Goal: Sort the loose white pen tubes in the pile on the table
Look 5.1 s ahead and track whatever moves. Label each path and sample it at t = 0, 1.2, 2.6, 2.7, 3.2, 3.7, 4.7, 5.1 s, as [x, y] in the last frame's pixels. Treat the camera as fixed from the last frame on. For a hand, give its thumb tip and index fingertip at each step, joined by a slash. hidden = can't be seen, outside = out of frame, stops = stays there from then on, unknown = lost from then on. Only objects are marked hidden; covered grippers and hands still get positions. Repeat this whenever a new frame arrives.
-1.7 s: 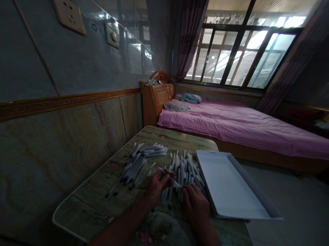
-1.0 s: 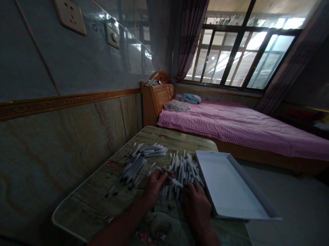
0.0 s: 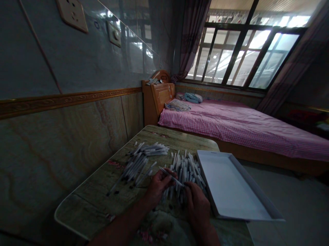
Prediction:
left hand: [172, 176]/[170, 173] [172, 176]/[169, 175] [172, 175]/[168, 175] [172, 175]/[168, 175] [172, 175]/[168, 175] [167, 171]/[164, 172] stops

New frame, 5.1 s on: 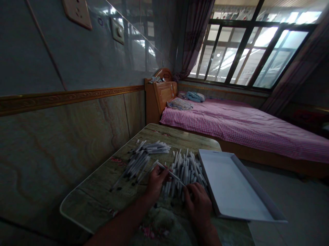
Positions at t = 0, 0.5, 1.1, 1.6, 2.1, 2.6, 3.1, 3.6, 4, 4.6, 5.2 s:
white pen tube: [171, 174] [154, 163] [163, 165] hidden hidden hidden hidden hidden hidden hidden hidden
white pen tube: hidden hidden hidden hidden hidden hidden hidden hidden [184, 185] [184, 176] [179, 179]
left hand: [169, 168]/[166, 169] [157, 160]/[155, 163] [167, 168]/[164, 164] [164, 168]/[164, 164] [152, 168]/[154, 163] [154, 170]/[155, 166] [157, 171]/[158, 168] [159, 167]/[160, 165] [175, 182]/[178, 178] [164, 172]/[166, 171] [156, 161]/[160, 164]
right hand: [186, 187]/[185, 190] [194, 192]/[195, 199] [197, 188]/[198, 194] [194, 188]/[195, 196] [191, 188]/[192, 195] [188, 189]/[189, 197] [188, 189]/[189, 197] [190, 188]/[191, 195] [191, 189]/[189, 179] [197, 187]/[191, 190] [193, 188]/[189, 194]

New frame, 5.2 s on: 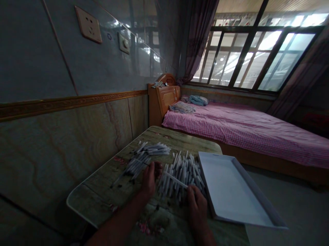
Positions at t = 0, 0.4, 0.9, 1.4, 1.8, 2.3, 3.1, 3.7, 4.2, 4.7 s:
white pen tube: [176, 180] [185, 175] [184, 176] [182, 177] [180, 178] [173, 180] [159, 168] [161, 159] hidden hidden
left hand: [154, 161]/[159, 165] [162, 171]/[163, 169] [163, 174]/[164, 170] [162, 172]/[165, 169] [162, 171]/[165, 170] [173, 178]/[176, 177] [161, 164]/[162, 168] [163, 159]/[164, 161] unknown
right hand: [189, 188]/[186, 194] [197, 187]/[191, 190] [196, 186]/[190, 191] [193, 187]/[188, 190] [192, 188]/[187, 190] [185, 190]/[184, 201] [191, 186]/[193, 179] [189, 189]/[185, 182] [188, 190]/[183, 185] [187, 189]/[183, 185]

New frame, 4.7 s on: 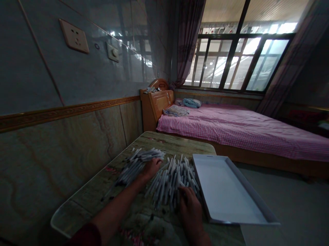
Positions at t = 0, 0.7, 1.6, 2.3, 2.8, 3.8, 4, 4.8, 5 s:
white pen tube: [184, 187] [184, 187] [166, 181] [165, 181] [165, 181] [165, 181] [165, 181] [159, 177] [160, 178]
left hand: [159, 162]/[162, 163] [153, 160]/[154, 160] [168, 181]/[164, 180] [168, 181]/[164, 180] [168, 181]/[164, 180] [169, 181]/[164, 180] [168, 180]/[164, 180] [162, 175]/[159, 176] [162, 175]/[159, 176]
right hand: [182, 194]/[177, 190] [182, 194]/[178, 189] [181, 193]/[178, 198] [181, 193]/[178, 193] [182, 192]/[179, 195] [181, 193]/[179, 195] [182, 194]/[179, 194] [180, 195]/[179, 195] [180, 196]/[178, 192]

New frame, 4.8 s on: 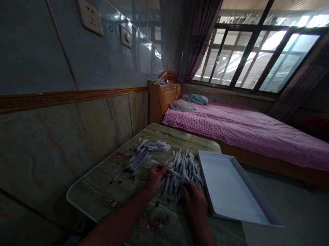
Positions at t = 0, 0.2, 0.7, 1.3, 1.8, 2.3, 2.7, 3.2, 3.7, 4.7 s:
white pen tube: [166, 168] [167, 169] [171, 173] [149, 158] [160, 164] [172, 177] [173, 179] [164, 164] hidden hidden
left hand: [169, 166]/[165, 168] [169, 167]/[165, 168] [174, 172]/[170, 171] [153, 156]/[151, 159] [165, 162]/[161, 163] [178, 179]/[174, 179] [169, 167]/[172, 172] [162, 164]/[163, 166] [165, 170]/[166, 161] [157, 162]/[160, 158]
right hand: [185, 187]/[183, 187] [185, 188]/[182, 184] [185, 186]/[182, 187] [189, 185]/[189, 189] [185, 186]/[188, 195] [182, 190]/[178, 190] [180, 191]/[176, 189] [188, 186]/[188, 179] [191, 183]/[197, 175] [190, 186]/[189, 179]

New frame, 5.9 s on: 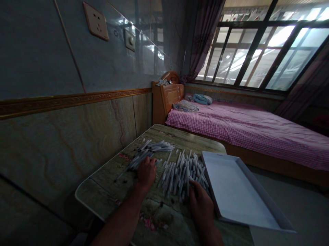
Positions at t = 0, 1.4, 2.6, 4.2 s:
white pen tube: [194, 183] [177, 175] stops
left hand: [154, 167]/[155, 162] [176, 170]/[172, 170] [176, 166]/[174, 170] [175, 167]/[174, 170]
right hand: [192, 188]/[189, 182] [191, 186]/[187, 193] [190, 187]/[188, 187] unknown

